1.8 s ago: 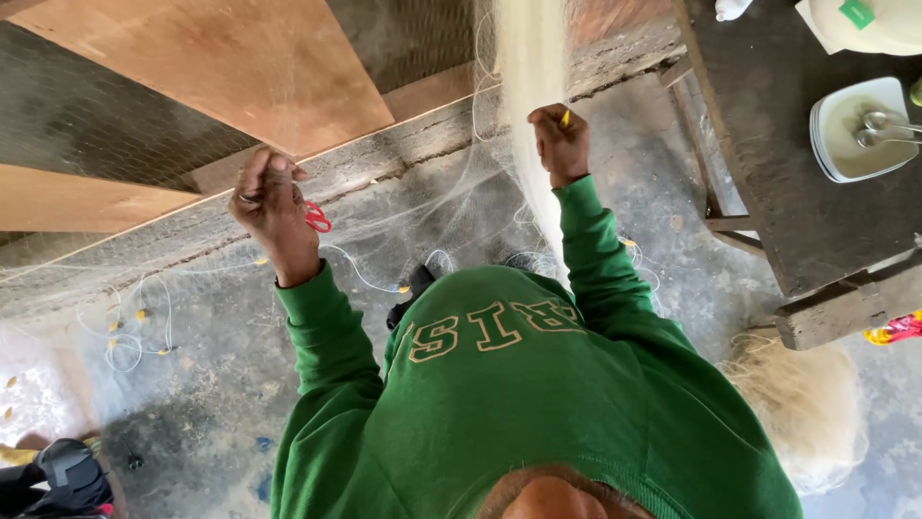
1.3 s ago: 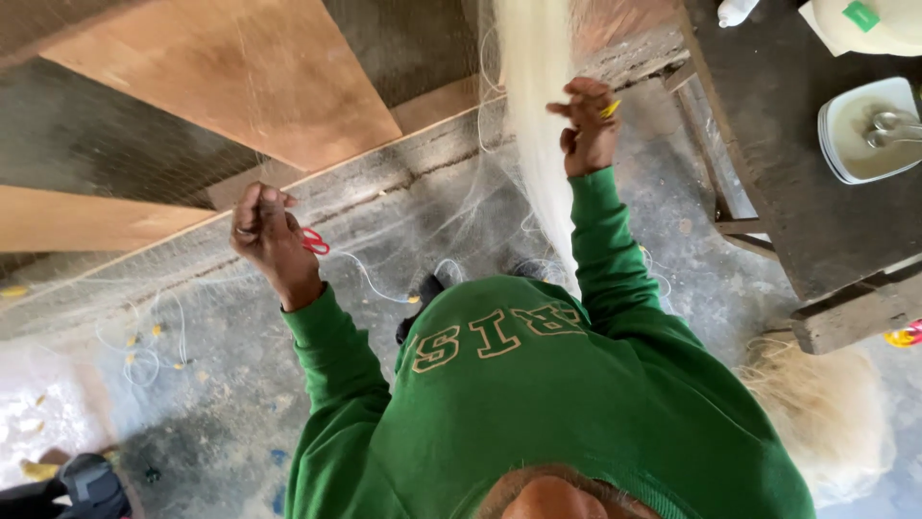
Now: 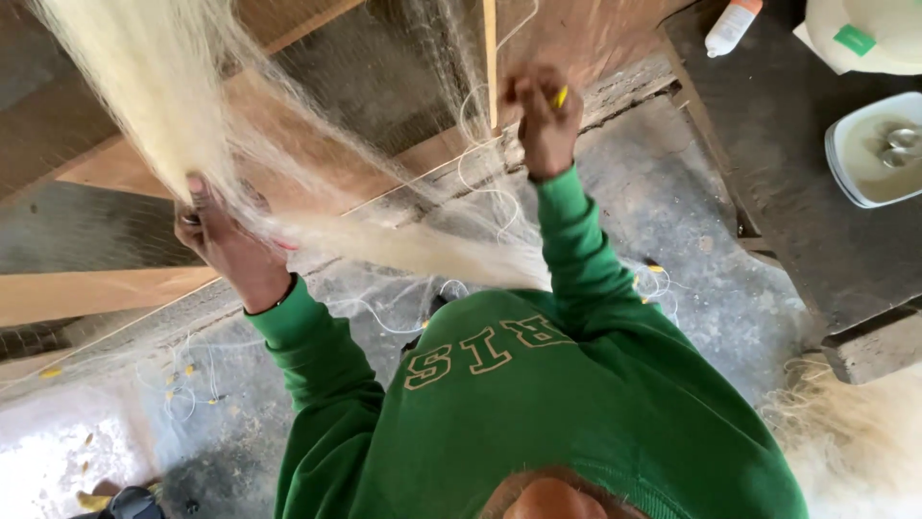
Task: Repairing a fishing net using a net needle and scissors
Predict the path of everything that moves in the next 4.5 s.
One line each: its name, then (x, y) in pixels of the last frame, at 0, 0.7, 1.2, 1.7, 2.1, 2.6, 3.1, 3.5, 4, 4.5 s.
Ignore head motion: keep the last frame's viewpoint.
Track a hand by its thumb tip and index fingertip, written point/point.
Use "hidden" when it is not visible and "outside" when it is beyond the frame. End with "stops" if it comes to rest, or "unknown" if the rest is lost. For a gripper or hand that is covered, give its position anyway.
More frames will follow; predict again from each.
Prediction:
red-handled scissors: (279, 242) (261, 237) (263, 250) (270, 246) (290, 238) (257, 236) (274, 212) (290, 190) (311, 159) (393, 151)
yellow net needle: (560, 97) (498, 63) (633, 77) (640, 88) (354, 190) (576, 76) (625, 76) (522, 96) (624, 68) (601, 75)
pale nylon fishing net: (194, 159) (196, 170) (198, 175) (210, 180) (290, 152) (368, 158) (277, 155) (460, 114) (491, 108) (484, 113)
left hand: (192, 185)/(197, 207) (164, 176)/(188, 189) (206, 192)/(157, 171) (171, 208)/(171, 175) (247, 165)/(267, 195) (196, 179)/(196, 169) (289, 190)/(270, 204) (466, 197)/(459, 189) (350, 121)/(331, 113) (397, 113)/(397, 60)
right hand: (518, 77)/(515, 80) (462, 61)/(474, 81) (592, 54)/(596, 74) (605, 55)/(625, 50) (320, 209)/(323, 172) (527, 67)/(541, 73) (581, 47)/(603, 26) (485, 93)/(473, 95) (578, 47)/(611, 75) (550, 59)/(582, 95)

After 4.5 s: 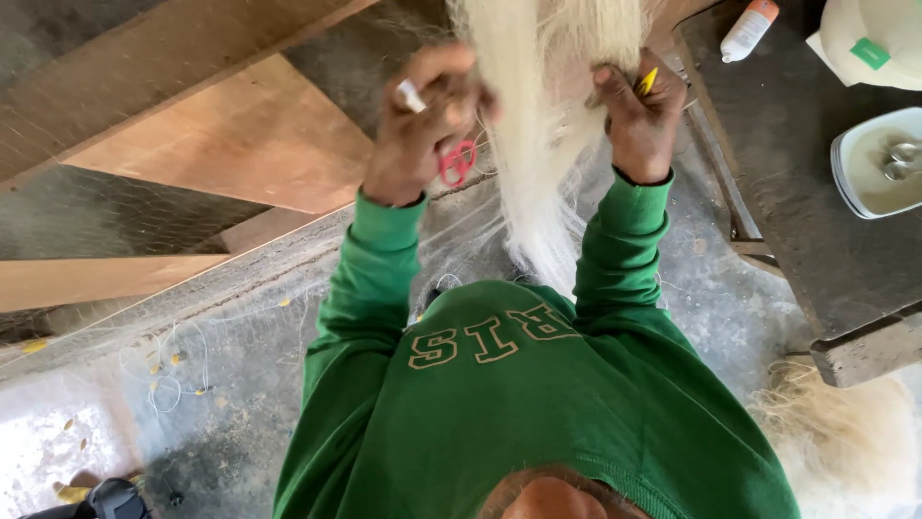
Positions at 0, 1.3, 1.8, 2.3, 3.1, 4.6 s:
red-handled scissors: (448, 151) (239, 259) (236, 258) (233, 257) (220, 256) (248, 259)
yellow net needle: (647, 82) (427, 207) (328, 259) (360, 156) (409, 114) (343, 174)
pale nylon fishing net: (533, 115) (508, 116) (509, 119) (501, 117) stops
left hand: (455, 112)/(462, 57) (189, 198)/(181, 194) (283, 173)/(269, 164) (167, 193)/(173, 198) (109, 200)/(129, 207) (208, 191)/(169, 188)
right hand: (595, 63)/(625, 100) (384, 202)/(376, 196) (315, 267)/(282, 229) (357, 157)/(339, 132) (376, 129)/(381, 81) (324, 195)/(310, 150)

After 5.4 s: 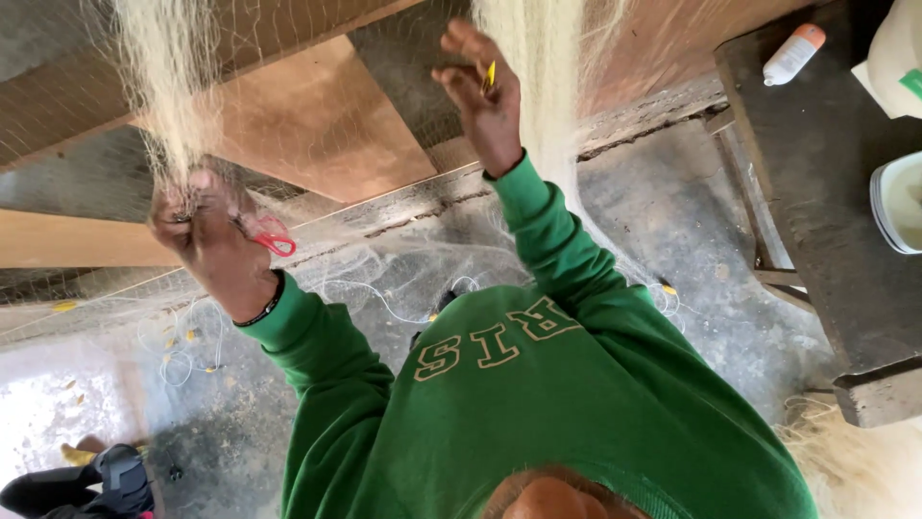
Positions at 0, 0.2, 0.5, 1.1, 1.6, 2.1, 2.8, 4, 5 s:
red-handled scissors: (268, 238) (268, 233) (263, 219) (203, 199) (212, 178) (222, 157) (204, 142) (229, 144) hidden
yellow net needle: (490, 75) (459, 53) (310, 189) (384, 145) (312, 191) (439, 46) (390, 159) (305, 153) (317, 184)
pale nylon fishing net: (545, 108) (541, 99) (530, 103) (488, 114) (514, 39) (516, 45) (505, 33) (500, 39) (495, 47)
left hand: (234, 193)/(196, 167) (238, 225)/(197, 160) (232, 142)/(211, 130) (131, 135)/(135, 138) (290, 89)/(265, 84) (137, 145)/(98, 126) (168, 132)/(127, 72) (195, 49)/(175, 28) (258, 52)/(271, 58)
right hand: (447, 71)/(456, 41) (414, 64)/(434, 6) (284, 206)/(266, 156) (341, 118)/(325, 79) (303, 197)/(271, 141) (391, 43)/outside (352, 131)/(332, 82) (279, 163)/(256, 98) (300, 185)/(274, 135)

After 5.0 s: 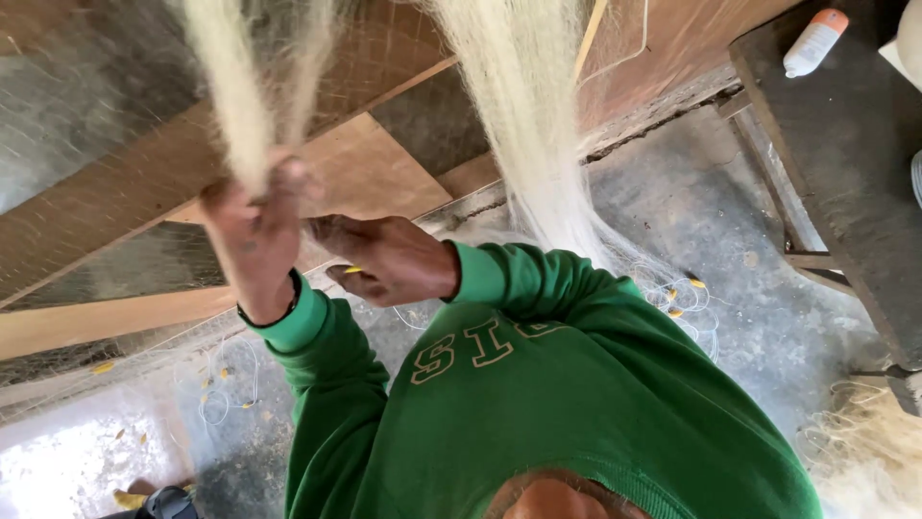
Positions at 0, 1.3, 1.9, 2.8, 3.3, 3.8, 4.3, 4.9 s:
red-handled scissors: hidden (235, 239) hidden hidden (258, 256) (264, 249) hidden hidden
yellow net needle: (353, 270) hidden (372, 257) (339, 280) (415, 181) (440, 234) (394, 210) (357, 265)
pale nylon fishing net: (521, 115) (560, 132) (539, 133) (270, 136) (159, 160) (170, 150) (256, 125) (260, 138)
left hand: (287, 161)/(298, 160) (113, 197)/(115, 191) (276, 212)/(249, 214) (324, 174)/(301, 191) (184, 199)/(186, 212) (188, 190)/(191, 188) (325, 168)/(307, 176) (309, 222)/(266, 202)
right hand: (336, 271)/(308, 231) (696, 2)/(725, 59) (339, 256)/(327, 207) (321, 287)/(326, 255) (384, 198)/(372, 159) (409, 213)/(396, 203) (361, 216)/(349, 159) (355, 269)/(334, 253)

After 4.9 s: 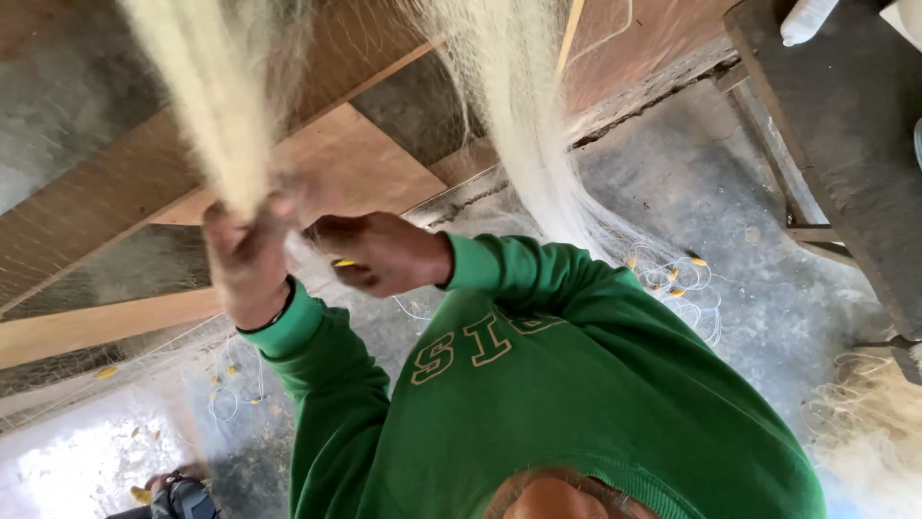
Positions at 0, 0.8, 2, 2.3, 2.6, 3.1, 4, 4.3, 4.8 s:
yellow net needle: (343, 262) (339, 303) (515, 163) (599, 156) (477, 144) (359, 266) (430, 236) (470, 220) (348, 302)
pale nylon fishing net: (233, 137) (241, 149) (81, 200) (72, 200) (86, 195) (257, 113) (208, 135) (126, 171) (250, 146)
left hand: (290, 221)/(245, 203) (314, 187)/(292, 182) (128, 236)/(103, 214) (124, 247)/(75, 254) (139, 244)/(129, 242) (284, 172)/(264, 156) (275, 221)/(237, 193) (189, 212)/(202, 249) (314, 184)/(276, 181)
right hand: (342, 266)/(318, 251) (331, 306)/(299, 267) (485, 180)/(476, 153) (582, 163)/(573, 151) (440, 157)/(440, 116) (342, 282)/(313, 238) (359, 248)/(336, 211) (420, 205)/(405, 175) (330, 304)/(326, 288)

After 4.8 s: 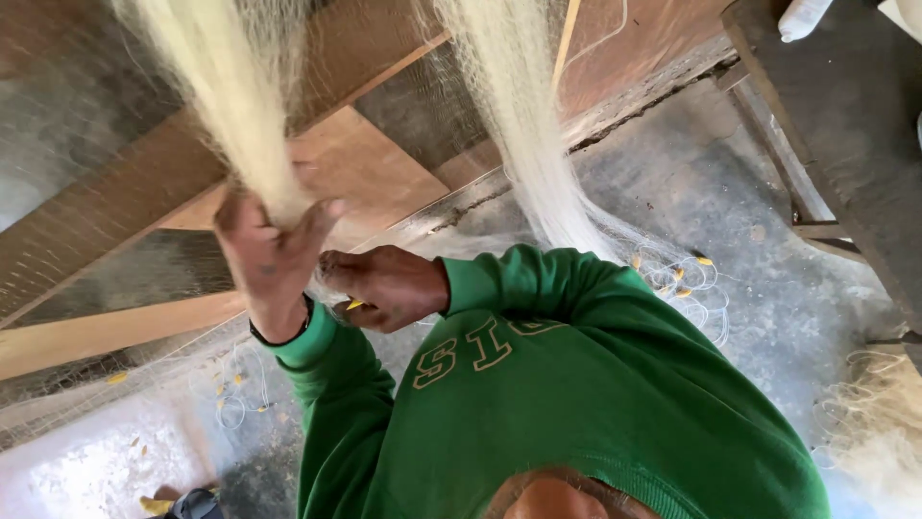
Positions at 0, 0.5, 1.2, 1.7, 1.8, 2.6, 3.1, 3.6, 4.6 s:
red-handled scissors: hidden (264, 247) hidden hidden hidden hidden hidden (280, 250) (379, 203)
yellow net needle: (354, 304) (443, 123) (448, 205) (376, 214) (349, 287) (360, 272) (401, 155) (426, 248) (436, 203)
pale nylon fishing net: (256, 151) (125, 186) (222, 154) (200, 153) (263, 151) (241, 148) (136, 178) (191, 142) (201, 142)
left hand: (320, 187)/(282, 185) (188, 240)/(191, 221) (263, 194)/(279, 209) (271, 219)/(247, 229) (322, 208)/(272, 197) (282, 203)/(284, 217) (188, 232)/(183, 216) (248, 163)/(258, 169) (233, 169)/(228, 143)
right hand: (337, 306)/(332, 290) (405, 135)/(400, 98) (396, 212)/(376, 170) (368, 228)/(341, 186) (339, 290)/(317, 258) (335, 272)/(308, 241) (376, 168)/(362, 123) (375, 237)/(355, 210) (392, 224)/(368, 194)

